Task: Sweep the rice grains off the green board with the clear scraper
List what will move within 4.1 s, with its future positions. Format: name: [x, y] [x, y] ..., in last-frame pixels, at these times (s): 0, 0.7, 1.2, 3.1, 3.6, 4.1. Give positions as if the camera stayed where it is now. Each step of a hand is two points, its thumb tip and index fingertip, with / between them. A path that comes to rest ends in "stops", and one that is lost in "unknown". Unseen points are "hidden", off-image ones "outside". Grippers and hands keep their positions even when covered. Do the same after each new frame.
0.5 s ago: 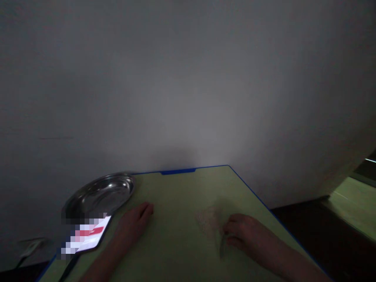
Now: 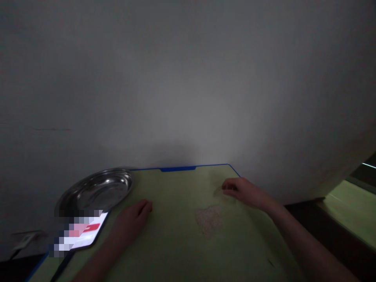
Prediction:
clear plastic protractor scraper: [221, 192] [207, 182] [228, 189] [236, 213] [237, 214] [239, 212]
right hand: [223, 192]/[222, 193] [206, 179]/[205, 177] [226, 186]/[225, 182] [240, 206]/[236, 200] [242, 205]/[236, 199] [244, 204]/[238, 199]

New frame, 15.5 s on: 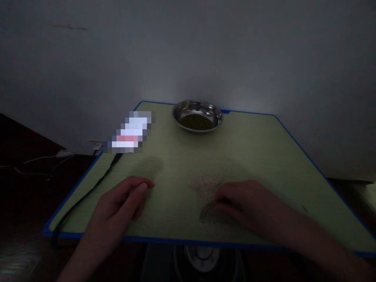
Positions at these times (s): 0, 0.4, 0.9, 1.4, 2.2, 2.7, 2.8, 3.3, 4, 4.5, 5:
clear plastic protractor scraper: [217, 214] [217, 220] [218, 227] [218, 230] [219, 231] [264, 210] [271, 219] [255, 235] [214, 210] [204, 207] [202, 220]
pile of rice grains: [210, 196] [208, 194] [209, 193] [208, 192] [211, 193] [211, 193] [211, 193] [211, 193] [206, 187] [195, 188] [200, 183]
right hand: [219, 205]/[220, 210] [214, 212]/[215, 216] [214, 219]/[220, 224] [215, 222]/[222, 229] [219, 224]/[224, 229] [262, 197]/[267, 208] [263, 204]/[268, 215] [248, 220]/[256, 233] [215, 207]/[221, 214] [200, 201]/[207, 203] [197, 213]/[205, 215]

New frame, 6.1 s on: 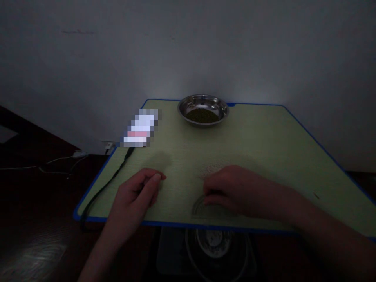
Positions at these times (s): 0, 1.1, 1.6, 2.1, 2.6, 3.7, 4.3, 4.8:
clear plastic protractor scraper: [213, 208] [253, 172] [257, 185] [255, 198] [236, 199] [229, 214] [236, 212] [225, 202]
pile of rice grains: [209, 172] [219, 183] [219, 183] [217, 183] [217, 184] [216, 181] [217, 182] [214, 180]
right hand: [207, 201]/[213, 203] [249, 168]/[254, 175] [251, 177]/[256, 185] [249, 190]/[254, 197] [229, 192]/[235, 198] [222, 207]/[227, 214] [230, 207]/[239, 215] [219, 194]/[226, 200]

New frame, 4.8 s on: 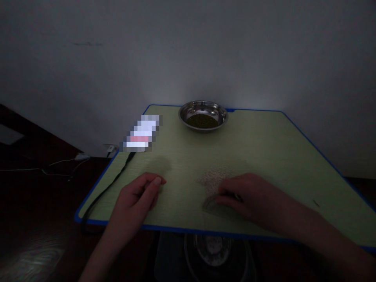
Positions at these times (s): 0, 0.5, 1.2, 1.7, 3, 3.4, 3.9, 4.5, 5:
clear plastic protractor scraper: [223, 208] [214, 218] [232, 215] [247, 189] [216, 204] [222, 214] [225, 221] [227, 224] [199, 194]
right hand: [218, 200]/[225, 205] [206, 209]/[212, 212] [229, 207]/[237, 214] [240, 182]/[242, 187] [210, 198]/[216, 201] [215, 207]/[220, 212] [219, 213]/[226, 220] [221, 215]/[231, 222] [193, 187]/[199, 190]

